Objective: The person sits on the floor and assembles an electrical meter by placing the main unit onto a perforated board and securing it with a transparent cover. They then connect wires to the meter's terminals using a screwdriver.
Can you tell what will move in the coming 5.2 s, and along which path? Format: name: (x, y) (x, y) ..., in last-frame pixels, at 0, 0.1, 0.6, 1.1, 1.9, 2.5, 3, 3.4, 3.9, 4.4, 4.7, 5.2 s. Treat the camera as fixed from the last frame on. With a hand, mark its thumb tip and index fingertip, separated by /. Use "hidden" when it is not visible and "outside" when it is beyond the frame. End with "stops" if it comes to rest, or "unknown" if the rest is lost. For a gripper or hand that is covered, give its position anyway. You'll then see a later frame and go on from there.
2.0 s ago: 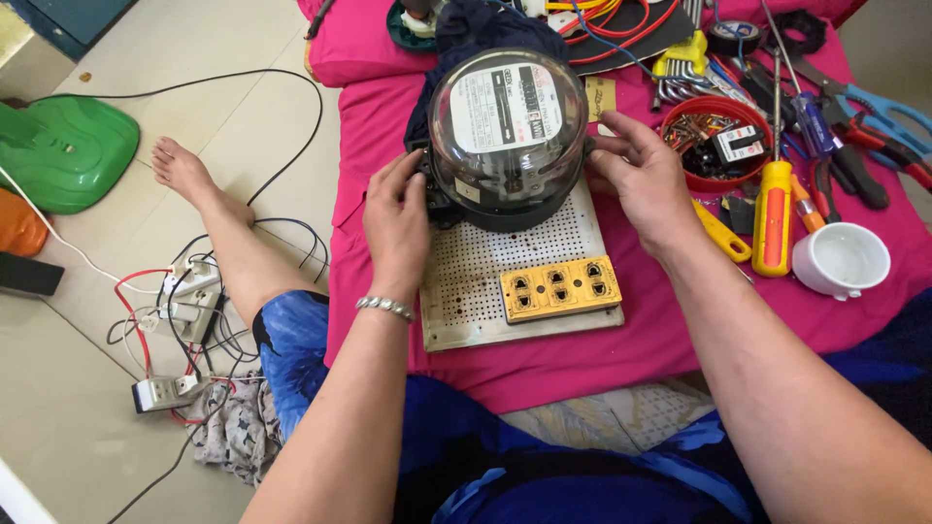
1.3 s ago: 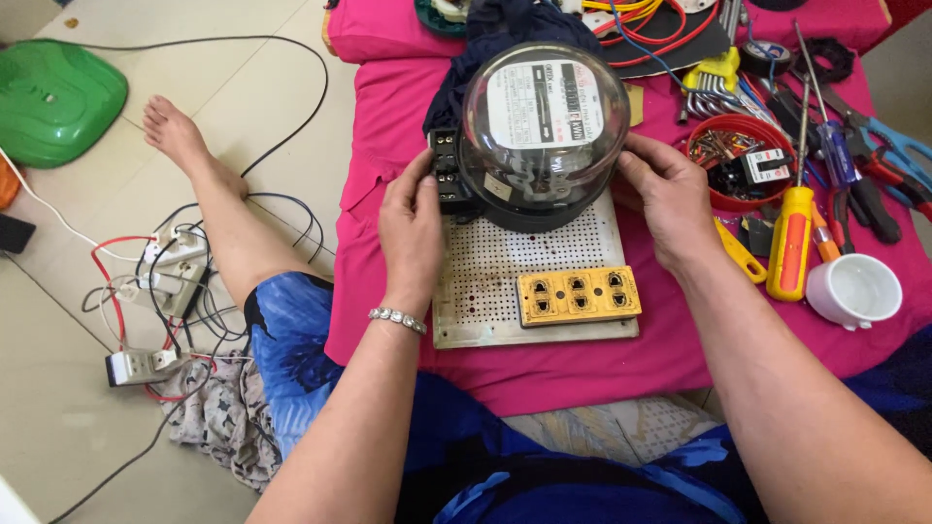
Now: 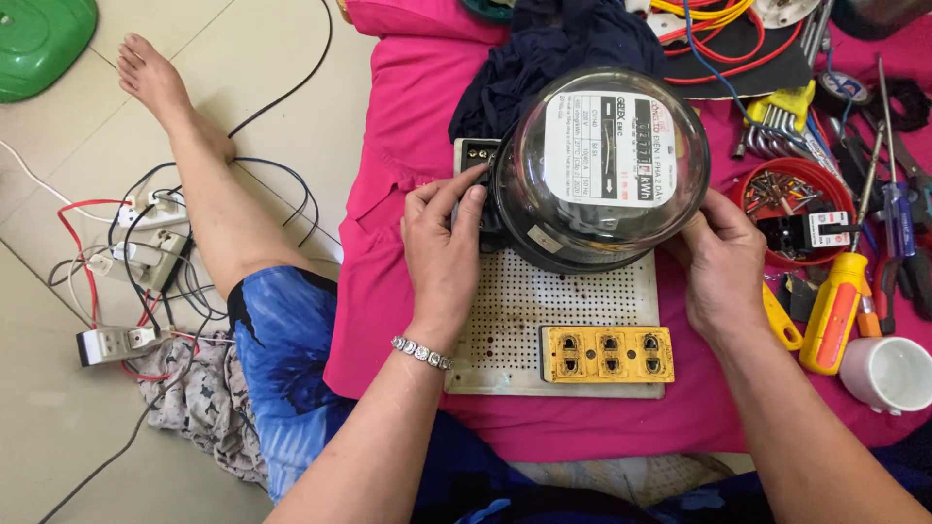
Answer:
left hand: (477, 191)/(478, 167) (477, 190)/(478, 166) (478, 198)/(457, 157) (472, 192)/(477, 173) (486, 193)/(492, 164) (479, 191)/(486, 167) (481, 192)/(489, 162) (479, 192)/(486, 163) (479, 193)/(486, 165) (477, 191)/(484, 167) (472, 192)/(475, 156) (476, 185)/(483, 159)
right hand: (674, 202)/(678, 184) (676, 204)/(679, 186) (675, 204)/(679, 181) (662, 212)/(675, 180) (680, 205)/(690, 176) (669, 216)/(683, 174) (704, 192)/(679, 170) (672, 182)/(661, 170) (681, 185)/(667, 168) (676, 186)/(667, 168) (674, 190)/(665, 170) (678, 194)/(666, 173)

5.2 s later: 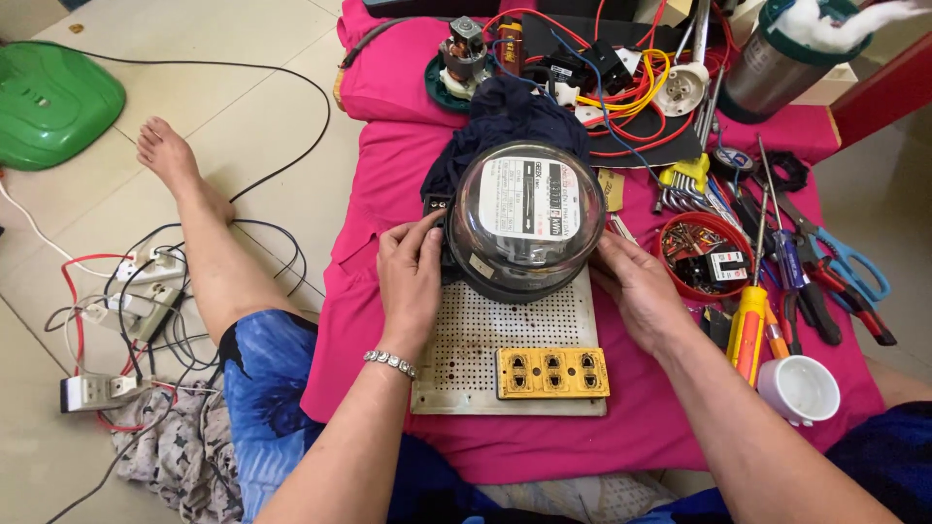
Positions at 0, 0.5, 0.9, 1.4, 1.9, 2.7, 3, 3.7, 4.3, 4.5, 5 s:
small metal screw: hidden hidden hidden hidden hidden (686, 212) (635, 209) (603, 226) hidden hidden hidden
right hand: (597, 238)/(589, 223) (592, 238)/(583, 226) (605, 253)/(603, 249) (667, 245)/(693, 255) (677, 246)/(692, 254) (682, 218)/(703, 212) (644, 209)/(645, 194) (604, 235)/(602, 218) (605, 234)/(599, 219) (604, 235)/(605, 218) (608, 241)/(600, 226)

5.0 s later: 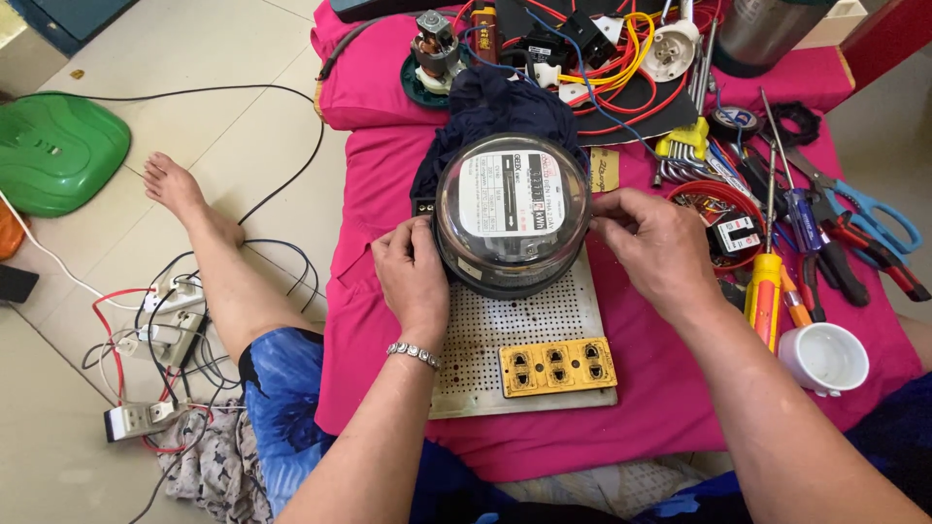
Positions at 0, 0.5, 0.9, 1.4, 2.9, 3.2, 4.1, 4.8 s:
left hand: (423, 228)/(430, 224) (422, 228)/(430, 224) (420, 228)/(430, 223) (420, 228)/(429, 224) (520, 265)/(431, 192) (520, 273)/(432, 191) (539, 299)/(420, 201) (413, 235)/(417, 221)
right hand: (599, 224)/(590, 209) (596, 216)/(589, 208) (592, 219)/(590, 210) (676, 130)/(633, 125) (573, 247)/(581, 201) (577, 247)/(584, 199) (584, 242)/(588, 209) (591, 232)/(591, 213)

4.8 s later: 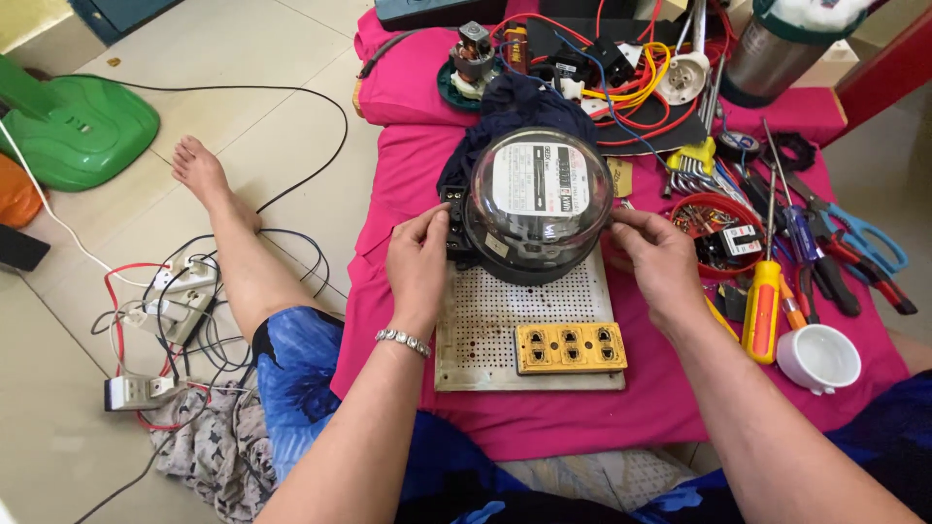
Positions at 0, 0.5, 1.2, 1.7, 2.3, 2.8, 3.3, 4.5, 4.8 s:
left hand: (444, 216)/(448, 205) (451, 215)/(449, 209) (454, 213)/(443, 203) (453, 212)/(443, 203) (454, 213)/(444, 203) (455, 213)/(446, 202) (456, 212)/(451, 201) (445, 230)/(445, 234) (449, 235)/(448, 239)
right hand: (610, 226)/(610, 210) (607, 220)/(608, 213) (608, 216)/(605, 198) (612, 211)/(610, 203) (615, 209)/(610, 201) (624, 203)/(619, 196) (617, 246)/(618, 240) (606, 192)/(602, 191) (599, 198)/(596, 196)

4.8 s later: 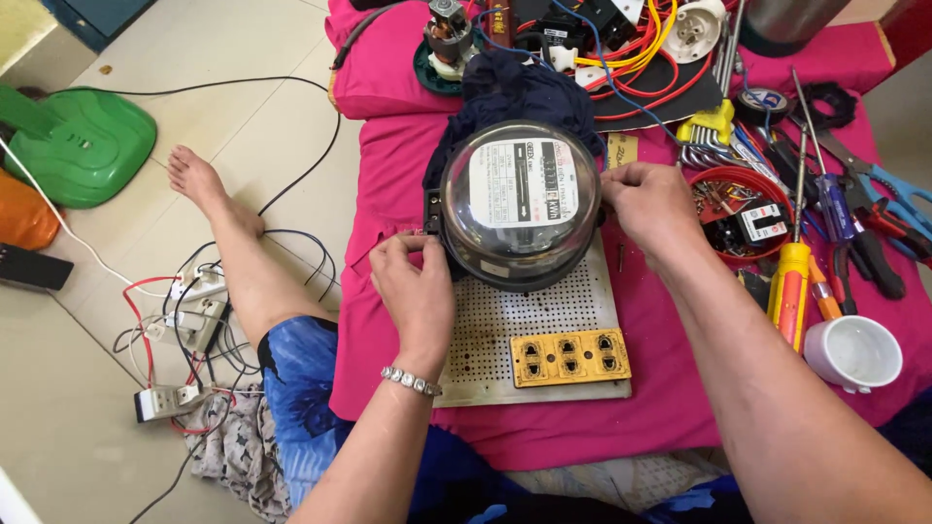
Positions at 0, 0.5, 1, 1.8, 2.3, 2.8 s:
left hand: (432, 245)/(432, 248) (429, 257)/(430, 259) (444, 143)/(483, 131) (424, 222)/(423, 190) (432, 136)/(482, 126) (438, 214)/(432, 184)
right hand: (597, 185)/(594, 182) (595, 167)/(595, 160) (517, 277)/(607, 210) (540, 252)/(589, 146) (513, 293)/(596, 233) (520, 287)/(596, 182)

